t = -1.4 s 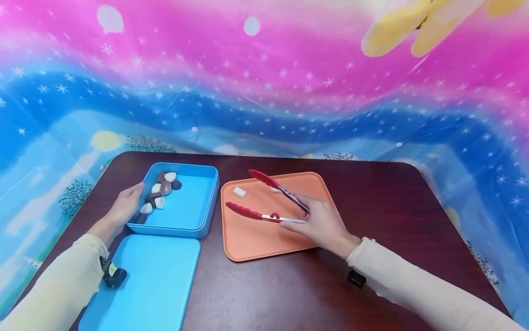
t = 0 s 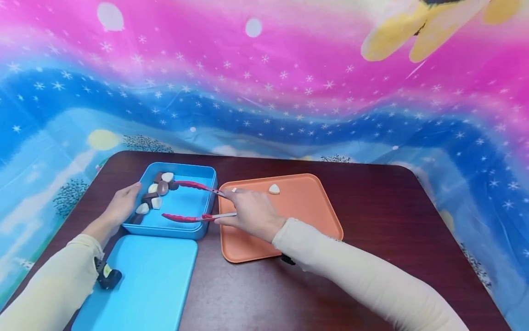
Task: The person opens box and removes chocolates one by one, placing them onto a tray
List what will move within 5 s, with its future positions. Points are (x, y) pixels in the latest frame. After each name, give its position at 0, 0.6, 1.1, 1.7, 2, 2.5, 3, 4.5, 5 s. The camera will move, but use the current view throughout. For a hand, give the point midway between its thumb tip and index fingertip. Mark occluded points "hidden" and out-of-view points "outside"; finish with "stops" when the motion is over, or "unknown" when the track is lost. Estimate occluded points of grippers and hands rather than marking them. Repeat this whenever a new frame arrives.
red-tipped metal tongs: (203, 203) (181, 210) (167, 212) (161, 216) (167, 216) (185, 208) (196, 205) (273, 196) (286, 200)
brown rectangular chocolate: (137, 220) (137, 220) (137, 220) (137, 220) (139, 219) (151, 208) (156, 200) (234, 183) (249, 186)
right hand: (219, 208) (198, 212) (185, 214) (185, 216) (191, 216) (207, 214) (217, 213) (289, 206) (301, 209)

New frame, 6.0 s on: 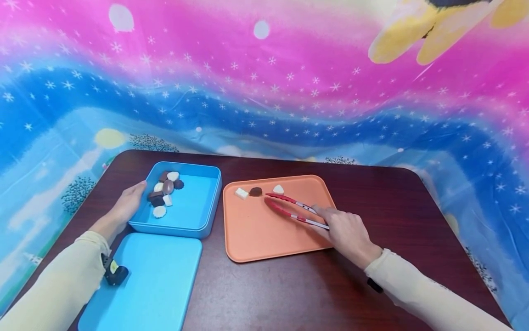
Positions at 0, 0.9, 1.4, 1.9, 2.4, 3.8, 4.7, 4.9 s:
red-tipped metal tongs: (296, 210) (295, 206) (292, 204) (277, 203) (257, 202) (208, 192) (199, 187) (198, 188)
right hand: (314, 218) (312, 214) (307, 212) (292, 216) (274, 219) (224, 199) (215, 197) (215, 200)

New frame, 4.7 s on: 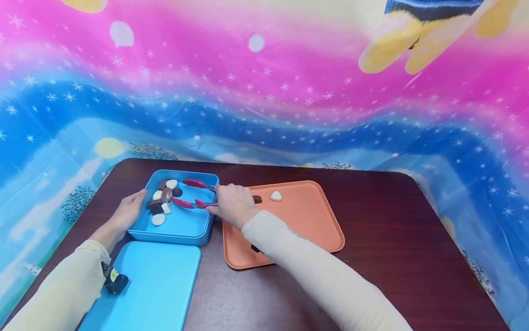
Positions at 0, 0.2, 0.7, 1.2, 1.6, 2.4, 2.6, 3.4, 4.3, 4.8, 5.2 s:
red-tipped metal tongs: (198, 194) (197, 195) (194, 196) (195, 198) (202, 200) (240, 205) (250, 207) (283, 220) (316, 225) (323, 227) (320, 227)
dark round chocolate: (177, 192) (177, 192) (177, 192) (177, 193) (175, 193) (207, 196) (216, 196) (250, 206) (283, 208) (291, 211) (290, 213)
right hand: (213, 203) (214, 206) (212, 209) (212, 209) (216, 207) (253, 215) (263, 216) (298, 229) (332, 235) (340, 238) (337, 237)

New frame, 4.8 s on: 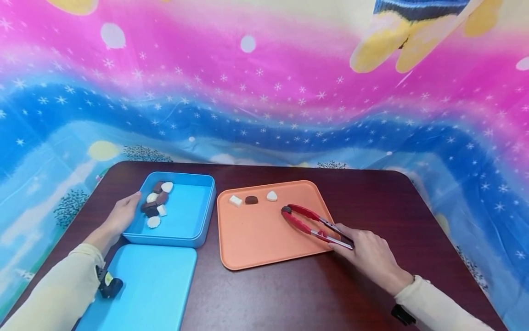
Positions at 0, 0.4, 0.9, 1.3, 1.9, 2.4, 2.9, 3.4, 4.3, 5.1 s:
red-tipped metal tongs: (319, 226) (316, 226) (309, 223) (301, 221) (276, 217) (255, 215) (225, 214) (205, 214) (185, 210) (197, 212)
right hand: (335, 237) (332, 236) (327, 234) (318, 231) (292, 227) (271, 224) (242, 224) (221, 224) (202, 222) (213, 223)

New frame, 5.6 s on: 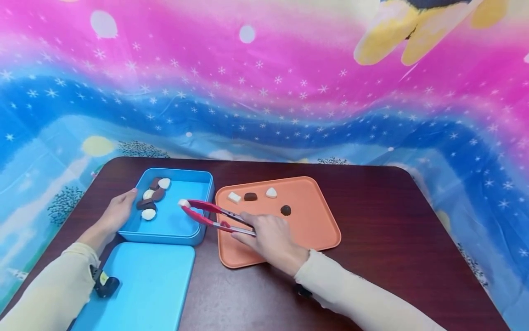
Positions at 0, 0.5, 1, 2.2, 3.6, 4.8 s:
red-tipped metal tongs: (220, 217) (258, 226) (274, 227) (284, 220) (228, 206) (191, 208)
white square chocolate: (184, 202) (220, 208) (241, 210) (247, 209) stops
right hand: (237, 229) (275, 235) (288, 236) (299, 228) (245, 216) (208, 215)

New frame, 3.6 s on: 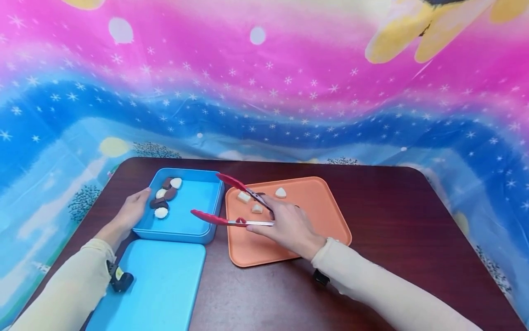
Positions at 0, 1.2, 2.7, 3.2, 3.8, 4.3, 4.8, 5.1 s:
red-tipped metal tongs: (238, 205) (202, 207) (190, 213) (203, 212) (225, 216) (256, 213) (287, 217) (301, 222)
white round chocolate: (161, 212) (161, 212) (167, 209) (174, 205) (193, 206) (222, 198) (255, 202) (270, 205)
right hand: (254, 215) (219, 215) (208, 223) (219, 220) (241, 229) (269, 223) (302, 226) (315, 230)

